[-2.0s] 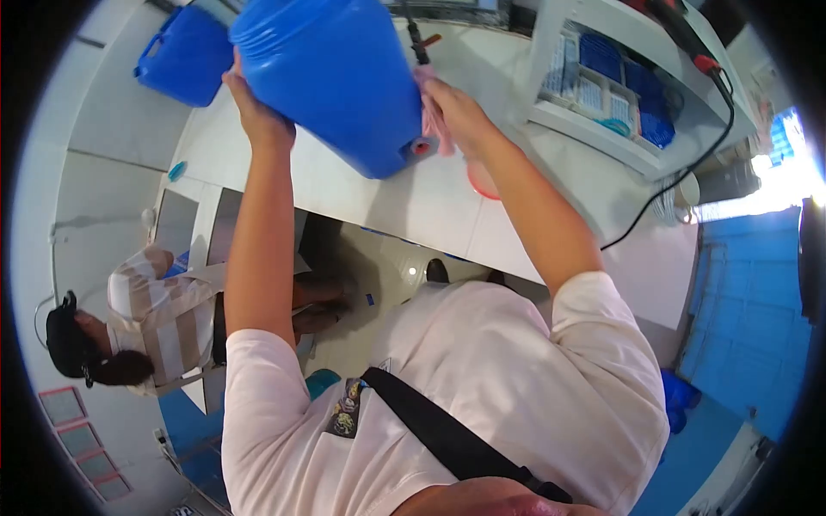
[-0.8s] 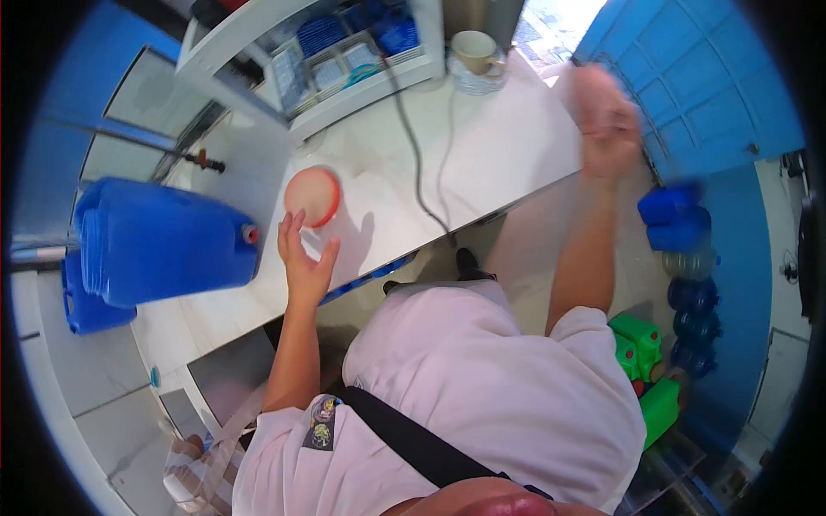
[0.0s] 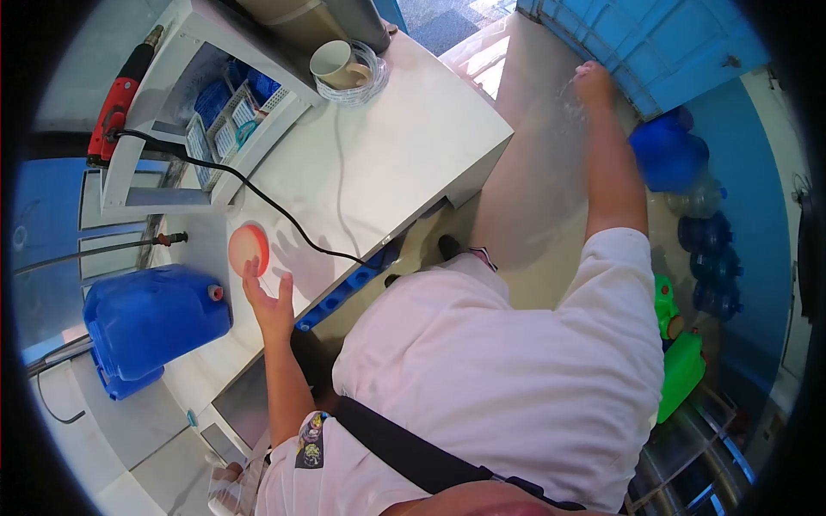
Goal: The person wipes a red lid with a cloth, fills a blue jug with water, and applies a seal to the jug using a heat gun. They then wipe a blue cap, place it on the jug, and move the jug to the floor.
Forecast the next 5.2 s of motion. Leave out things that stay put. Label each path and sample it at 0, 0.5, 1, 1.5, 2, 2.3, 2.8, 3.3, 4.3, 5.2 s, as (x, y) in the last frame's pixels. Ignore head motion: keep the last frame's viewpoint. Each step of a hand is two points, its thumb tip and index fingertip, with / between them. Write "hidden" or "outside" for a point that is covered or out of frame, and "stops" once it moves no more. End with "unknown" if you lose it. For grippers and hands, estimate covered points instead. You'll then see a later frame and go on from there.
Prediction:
round red lid: (248, 250) (249, 248) (243, 256) (243, 245) (224, 269) (233, 288) (212, 284) (193, 280) (180, 247) (178, 277)
pink cloth: (585, 74) (555, 79) (335, 182) (223, 261) (180, 260) (176, 298) (158, 297) (180, 307) (163, 337) (156, 328)
left hand: (286, 275)/(254, 258) (268, 255)/(216, 252) (256, 274)/(216, 258) (208, 280)/(227, 218) (175, 279)/(196, 237) (163, 295)/(189, 242) unknown
right hand: (580, 62)/(582, 65) (543, 77)/(540, 65) (332, 201)/(327, 174) (240, 280)/(213, 252) (198, 292)/(181, 294) (193, 304)/(174, 307) (168, 294)/(146, 296) (196, 310)/(179, 313) (188, 346)/(178, 350) (182, 335)/(164, 341)

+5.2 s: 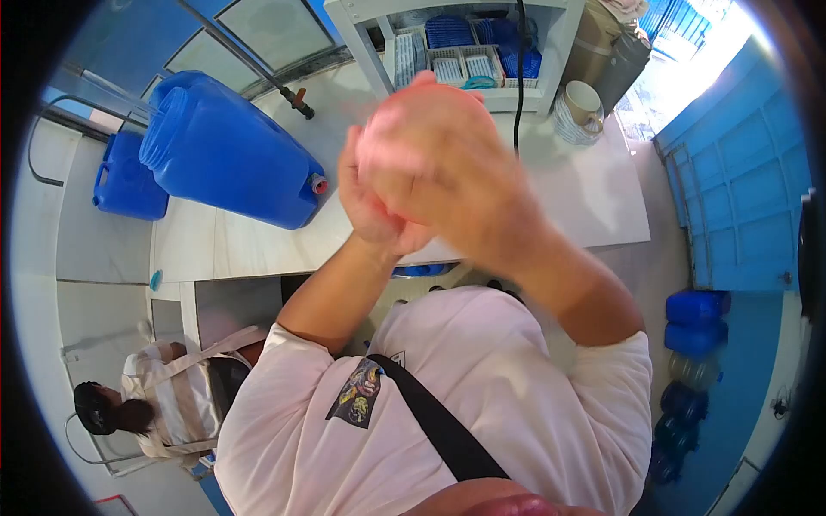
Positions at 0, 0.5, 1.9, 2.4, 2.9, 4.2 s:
round red lid: (436, 129) (390, 130) (404, 109) (480, 192) (481, 135) (424, 128)
pink cloth: (387, 144) (456, 130) (461, 131) (462, 107) (508, 83) (466, 190)
left hand: (337, 125)/(422, 74) (300, 121)/(381, 62) (311, 110)/(406, 55) (442, 140)/(474, 96) (381, 124)/(458, 75) (318, 158)/(406, 78)
right hand: (416, 185)/(392, 169) (442, 180)/(431, 166) (454, 181)/(441, 170) (496, 114)/(472, 107) (508, 126)/(493, 102) (494, 216)/(467, 210)

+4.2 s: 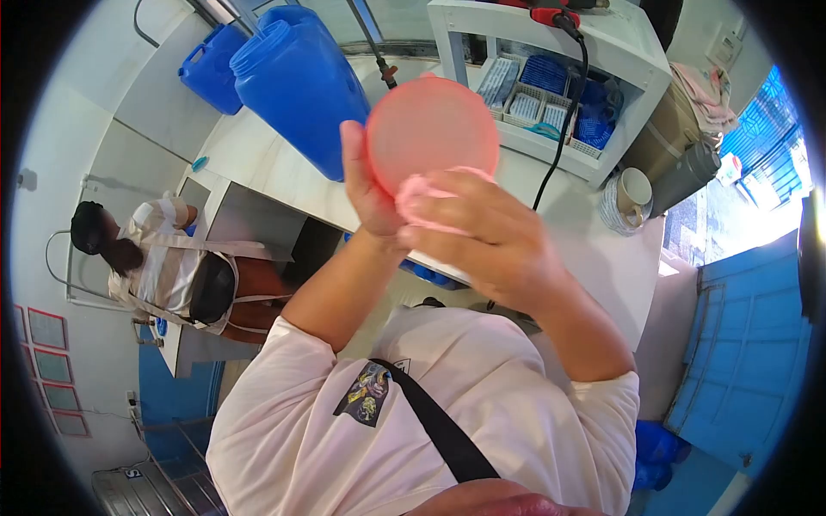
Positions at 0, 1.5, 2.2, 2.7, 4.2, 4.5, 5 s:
round red lid: (432, 139) (332, 168) (291, 192) (309, 162) (305, 104) (303, 104) (296, 121)
pink cloth: (432, 200) (349, 129) (385, 99) (370, 105) (318, 120) (297, 122) (297, 87)
left hand: (340, 128)/(438, 94) (288, 159)/(329, 133) (268, 177)/(307, 174) (268, 150)/(316, 137) (262, 99)/(319, 76) (269, 102)/(315, 78) (257, 106)/(326, 82)
right hand: (449, 233)/(423, 215) (363, 135)/(341, 122) (384, 80)/(381, 80) (370, 105)/(366, 91) (321, 129)/(311, 111) (317, 127)/(298, 109) (321, 92)/(285, 82)

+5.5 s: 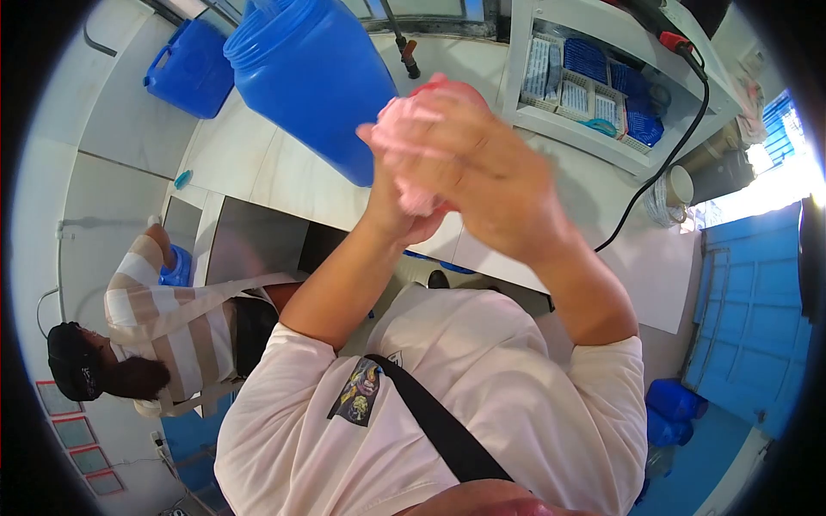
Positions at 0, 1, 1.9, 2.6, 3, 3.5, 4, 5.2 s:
round red lid: (449, 101) (433, 120) (414, 155) (472, 179) (432, 124) (372, 116) (362, 115) (363, 132)
pink cloth: (408, 144) (399, 170) (454, 179) (447, 155) (423, 187) (421, 177) (423, 191) (434, 190)
left hand: (331, 130)/(450, 99) (357, 115)/(439, 89) (350, 126)/(435, 90) (377, 132)/(466, 97) (341, 114)/(431, 76) (302, 116)/(399, 66) (311, 112)/(386, 68) (284, 128)/(388, 75)
right hand: (440, 175)/(405, 150) (416, 223)/(390, 203) (466, 207)/(444, 180) (464, 198)/(448, 167) (436, 230)/(417, 203) (430, 219)/(410, 193) (412, 238)/(399, 216) (426, 235)/(405, 225)

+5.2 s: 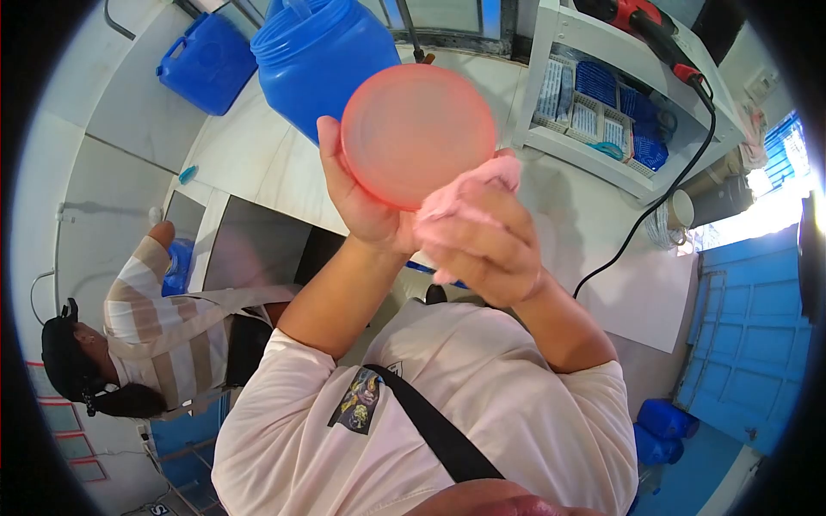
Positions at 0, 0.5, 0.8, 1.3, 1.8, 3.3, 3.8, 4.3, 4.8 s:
round red lid: (418, 135) (409, 142) (488, 191) (428, 159) (492, 201) hidden (484, 192) stops
pink cloth: (465, 203) (504, 187) (528, 151) (484, 200) (471, 120) (291, 77) (366, 100) (398, 108) (373, 13)
left hand: (317, 125)/(426, 83) (323, 199)/(351, 79) (472, 274)/(446, 104) (360, 149)/(419, 105) (500, 223)/(466, 176) (246, 140)/(258, 101) (191, 142)/(214, 97) (254, 108)/(257, 69) (254, 101)/(264, 69)
right hand: (452, 248)/(436, 236) (485, 204)/(495, 155) (512, 174)/(516, 121) (498, 221)/(477, 201) (486, 124)/(468, 84) (276, 123)/(261, 104) (366, 138)/(342, 124) (395, 140)/(378, 130) (369, 23)/outside

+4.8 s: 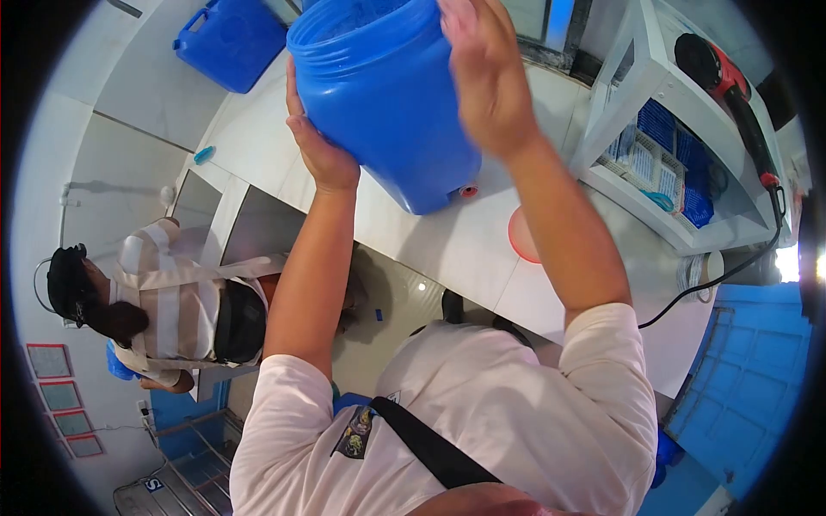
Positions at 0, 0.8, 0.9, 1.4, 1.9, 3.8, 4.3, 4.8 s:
round red lid: (528, 233) (528, 233) (528, 233) (528, 233) (528, 233) (531, 252) (506, 251) (409, 272)
pink cloth: (458, 18) hidden hidden hidden (432, 101) hidden hidden hidden
left hand: (281, 115)/(294, 64) (285, 104)/(294, 57) (284, 104)/(293, 57) (284, 103)/(291, 57) (277, 112)/(292, 58) (535, 284)/(538, 233) (517, 285)/(499, 234) (433, 291)/(389, 250)
right hand: (454, 33)/outside (486, 18)/(448, 27) outside/(417, 6) (439, 28)/(421, 24) (400, 135)/(404, 86) unknown

